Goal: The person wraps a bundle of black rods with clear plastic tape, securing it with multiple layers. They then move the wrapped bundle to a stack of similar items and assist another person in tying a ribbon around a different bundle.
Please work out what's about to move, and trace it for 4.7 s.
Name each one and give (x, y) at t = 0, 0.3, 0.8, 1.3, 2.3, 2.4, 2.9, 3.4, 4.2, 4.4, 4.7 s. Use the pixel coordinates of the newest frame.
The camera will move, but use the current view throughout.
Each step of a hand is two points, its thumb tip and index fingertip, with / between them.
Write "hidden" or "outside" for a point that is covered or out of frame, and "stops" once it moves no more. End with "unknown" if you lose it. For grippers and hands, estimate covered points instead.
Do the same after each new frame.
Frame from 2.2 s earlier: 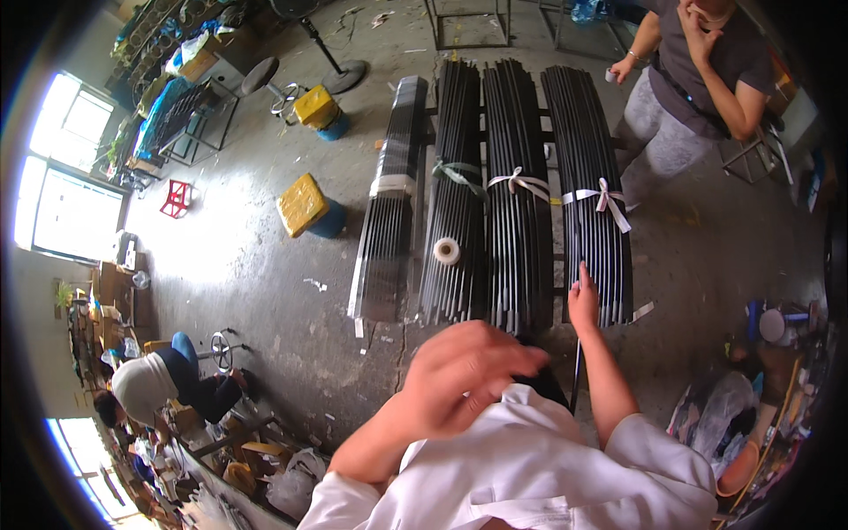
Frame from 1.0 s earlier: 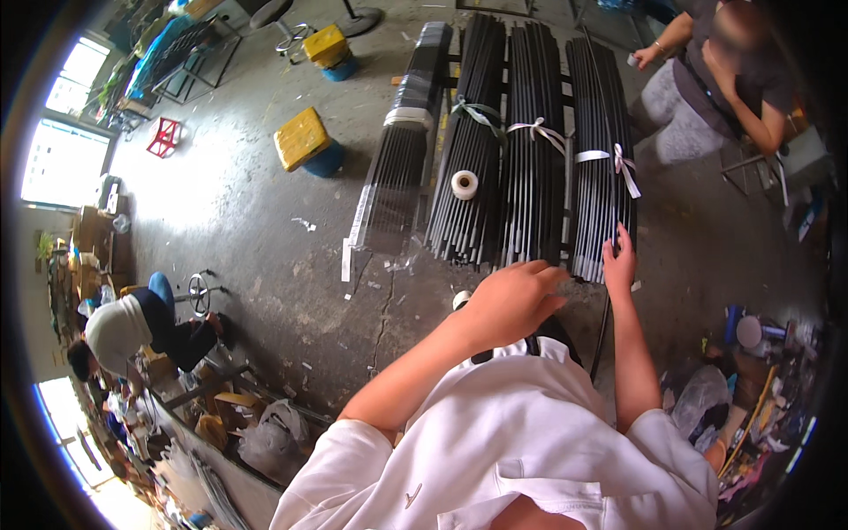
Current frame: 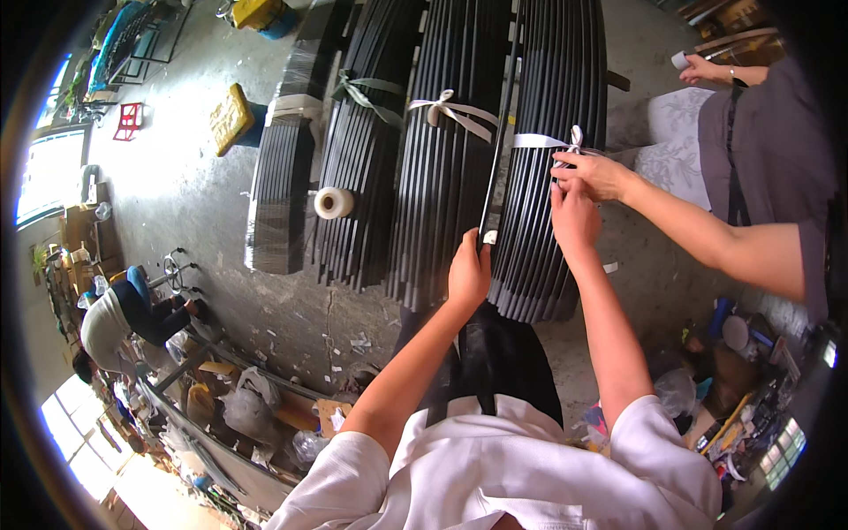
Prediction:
bundle of black rods: (551, 139) (551, 139) (559, 149) (551, 154) (556, 162) (557, 164) (555, 162) (564, 162) (568, 158) stops
white ribbon with colored stripes: (563, 143) (563, 143) (563, 143) (563, 143) (567, 142) (565, 139) (505, 140) stops
left hand: (487, 246)/(479, 231) (491, 241)/(484, 216) (521, 205)/(516, 185) (513, 217)/(497, 198) (538, 152)/(533, 141) (519, 141)/(514, 133) (495, 187)/(479, 152) (541, 210)/(499, 182) (571, 211)/(512, 184) stops
right hand: (553, 189)/(569, 182) (549, 196)/(558, 198) (567, 218)/(571, 217) (568, 223)/(597, 202) (585, 200)/(591, 192) (585, 205)/(592, 199) (586, 203)/(604, 188) (592, 201)/(599, 193) (605, 191)/(604, 194) (606, 191)/(605, 198) (613, 192)/(610, 198)

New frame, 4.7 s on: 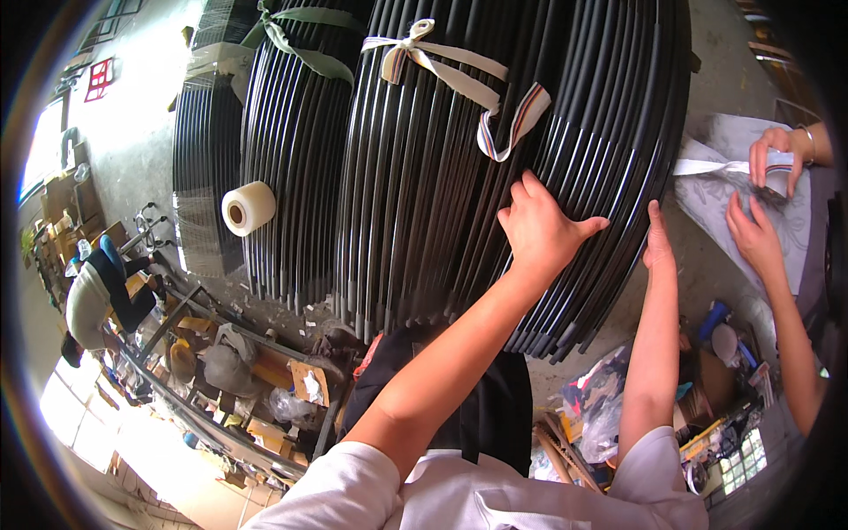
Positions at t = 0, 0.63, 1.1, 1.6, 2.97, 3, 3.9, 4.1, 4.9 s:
bundle of black rods: (610, 146) (619, 148) (632, 145) (640, 156) (646, 148) (647, 147) (636, 138) (636, 130) (640, 122)
left hand: (595, 227)/(523, 174) (610, 229)/(539, 182) (617, 235)/(553, 188) (631, 244)/(566, 176) (620, 207)/(549, 166) (622, 207)/(549, 165) (603, 182)/(559, 164) (605, 183)/(554, 158) (619, 196)/(561, 169)
right hand: (651, 199)/(640, 196) (673, 213)/(641, 198) (665, 76)/(610, 107) (613, 161)/(613, 149) (581, 179)/(579, 174) (583, 180)/(579, 175) (561, 157)/(557, 146) (561, 160)/(561, 160) (598, 155)/(602, 157)

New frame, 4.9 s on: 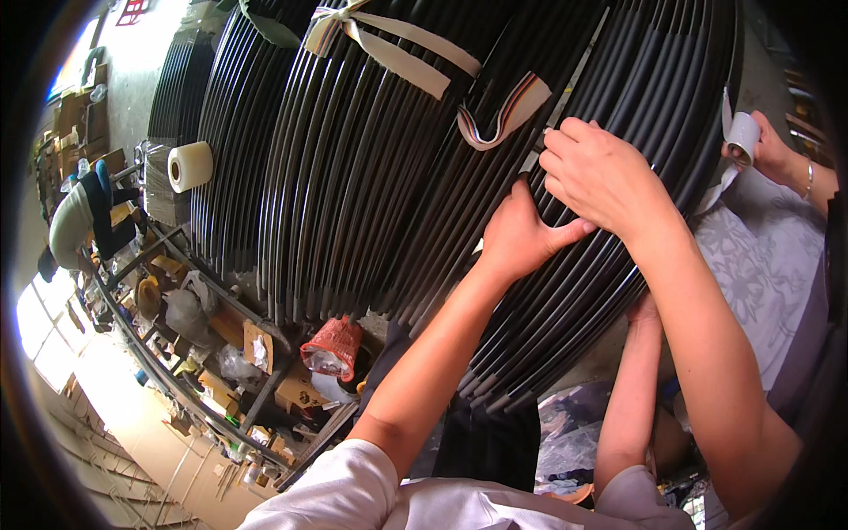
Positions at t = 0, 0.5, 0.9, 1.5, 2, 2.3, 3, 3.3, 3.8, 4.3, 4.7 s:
bundle of black rods: (636, 148) (639, 152) (623, 183) (613, 212) (623, 196) (627, 160) (631, 153) (631, 164) (633, 167) (631, 165) (638, 178)
left hand: (589, 229)/(532, 185) (578, 219)/(517, 173) (569, 234)/(534, 192) (586, 204)/(540, 183) (592, 194)/(538, 176) (587, 201)/(523, 179) (592, 211)/(525, 171) (593, 213)/(528, 176) (593, 225)/(525, 176) (595, 232)/(535, 177) (598, 231)/(530, 172)
right hand: (574, 177)/(579, 180) (582, 180)/(590, 182) (555, 180)/(554, 166) (544, 169)/(555, 157) (539, 163)/(541, 134) (526, 170)/(546, 152) (563, 166)/(565, 159) (553, 163)/(560, 155) (563, 119)/(567, 125) (573, 113)/(546, 110) (582, 122)/(589, 116)

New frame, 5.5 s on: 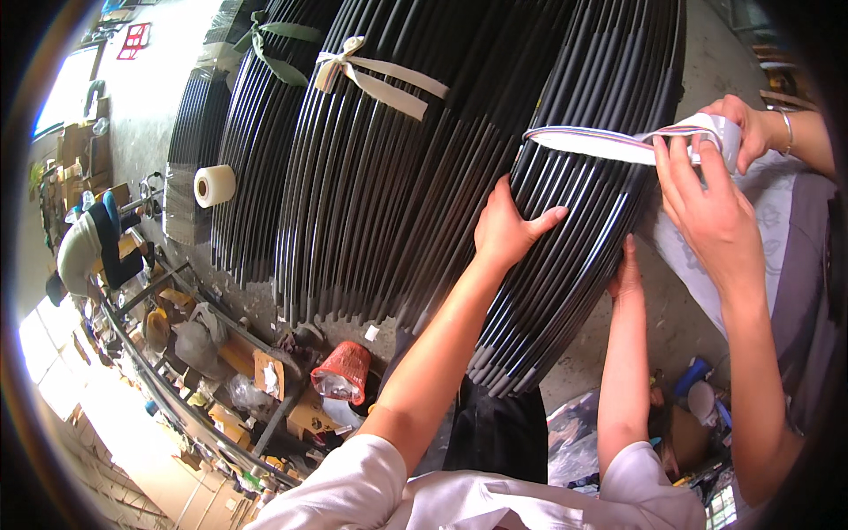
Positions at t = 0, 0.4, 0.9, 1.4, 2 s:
left hand: (563, 214)/(505, 175) (559, 214)/(505, 177) (566, 214)/(508, 176) (563, 217)/(506, 177) (545, 211)/(509, 180)
right hand: (626, 229)/(607, 223) (625, 236)/(602, 225) (621, 233)/(608, 220) (596, 161)/(537, 136) (604, 192)/(540, 161)

